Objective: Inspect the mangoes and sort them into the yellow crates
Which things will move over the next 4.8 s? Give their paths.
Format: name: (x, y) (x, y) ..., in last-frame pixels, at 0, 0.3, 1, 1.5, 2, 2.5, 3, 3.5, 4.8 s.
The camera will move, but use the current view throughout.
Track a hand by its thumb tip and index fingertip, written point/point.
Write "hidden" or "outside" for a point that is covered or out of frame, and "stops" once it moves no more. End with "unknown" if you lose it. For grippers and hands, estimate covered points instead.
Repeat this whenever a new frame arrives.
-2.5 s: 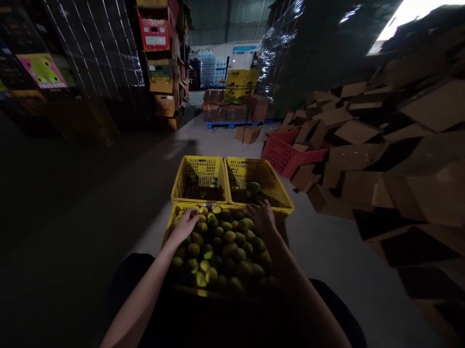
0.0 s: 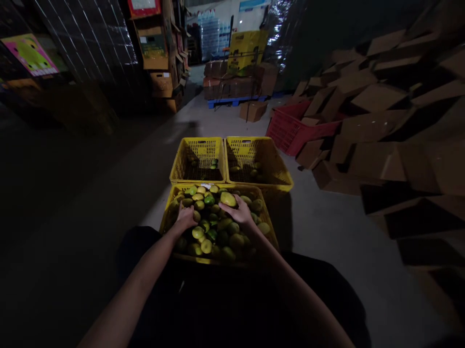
small yellow mango: (228, 199) (218, 195) (219, 188) (216, 197) (219, 192) (216, 206) (210, 212) hidden (222, 192)
green-yellow mango: hidden (201, 206) (202, 186) (201, 187) (199, 196) (197, 202) (197, 202) (217, 205) (206, 192)
left hand: (197, 223)/(196, 213) (204, 214)/(198, 201) (194, 181)/(205, 184) (200, 182)/(206, 193) (205, 195)/(208, 191) (204, 210)/(203, 197) (204, 211)/(205, 203) (222, 212)/(220, 199) (209, 187)/(211, 185)
right hand: (220, 203)/(226, 200) (211, 201)/(215, 197) (214, 195)/(218, 184) (214, 196)/(213, 193) (215, 199)/(222, 190) (207, 219)/(220, 201) (203, 226)/(212, 212) unknown

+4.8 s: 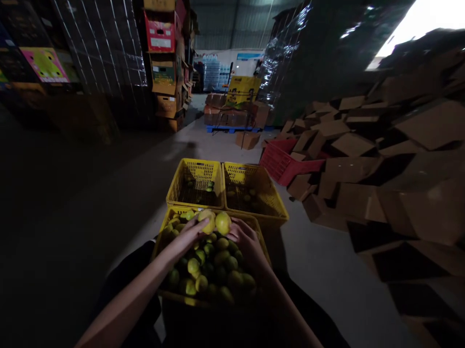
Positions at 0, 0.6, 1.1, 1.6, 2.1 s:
small yellow mango: (223, 223) (222, 220) (219, 218) (216, 216) (213, 214)
green-yellow mango: (206, 221) (202, 220) (208, 225) (215, 222) (229, 217)
left hand: (211, 218)/(211, 214) (198, 206)/(209, 215) (208, 233)/(205, 219) (207, 210)/(213, 212) (218, 223)/(211, 207)
right hand: (230, 225)/(228, 221) (221, 219)/(216, 215) (202, 237)/(211, 215) (211, 229)/(217, 219) (222, 225)/(230, 215)

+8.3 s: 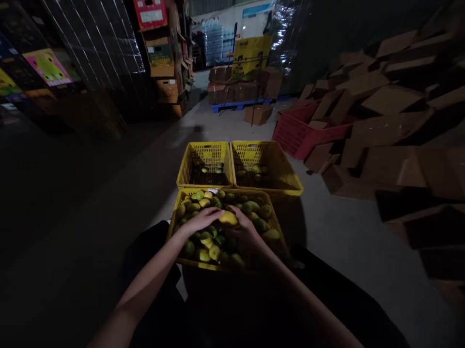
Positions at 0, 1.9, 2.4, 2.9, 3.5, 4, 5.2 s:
oval yellow mango: (228, 218) (251, 207) (244, 219) (238, 217) (240, 217) (239, 210) (233, 206)
large spotted yellow mango: hidden (195, 191) (206, 213) (212, 209) (219, 209) (219, 210) (213, 205)
left hand: (222, 208)/(223, 214) (193, 185)/(198, 192) (205, 201)/(213, 199) (204, 198)/(218, 201) (214, 200)/(225, 206) (231, 220)/(219, 200) (214, 211)/(209, 196)
right hand: (224, 225)/(227, 210) (238, 210)/(245, 209) (240, 203)/(236, 213) (239, 207)/(230, 212) (242, 204)/(235, 213) (238, 206)/(239, 202) (230, 215)/(242, 199)

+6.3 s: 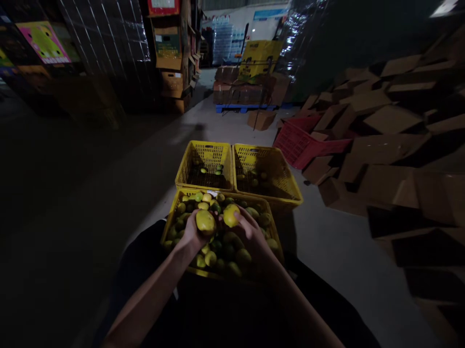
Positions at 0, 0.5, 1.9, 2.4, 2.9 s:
oval yellow mango: (232, 215) hidden (211, 213) (206, 213) (207, 213)
large spotted yellow mango: (206, 222) (208, 224) (229, 218) (235, 220) hidden
right hand: (234, 211)/(228, 203) (205, 235)/(206, 211) (232, 208)/(227, 212) (229, 224)/(238, 205) unknown

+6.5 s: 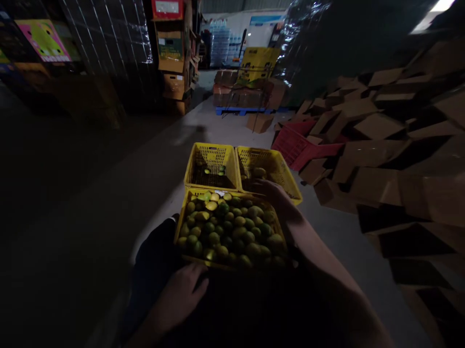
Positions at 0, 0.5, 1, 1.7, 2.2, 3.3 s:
yellow mango: hidden hidden hidden (274, 211) (261, 206) (259, 202)
left hand: (206, 276)/(209, 271) (209, 215)/(197, 214) (220, 212)/(207, 207) (220, 216)/(225, 206) (240, 203)/(233, 189) (247, 207)/(241, 202)
right hand: (261, 181)/(258, 181) (260, 205)/(257, 204) (262, 208)/(261, 206) (277, 204)/(273, 205) (266, 200)/(263, 201) (258, 205)/(253, 200)

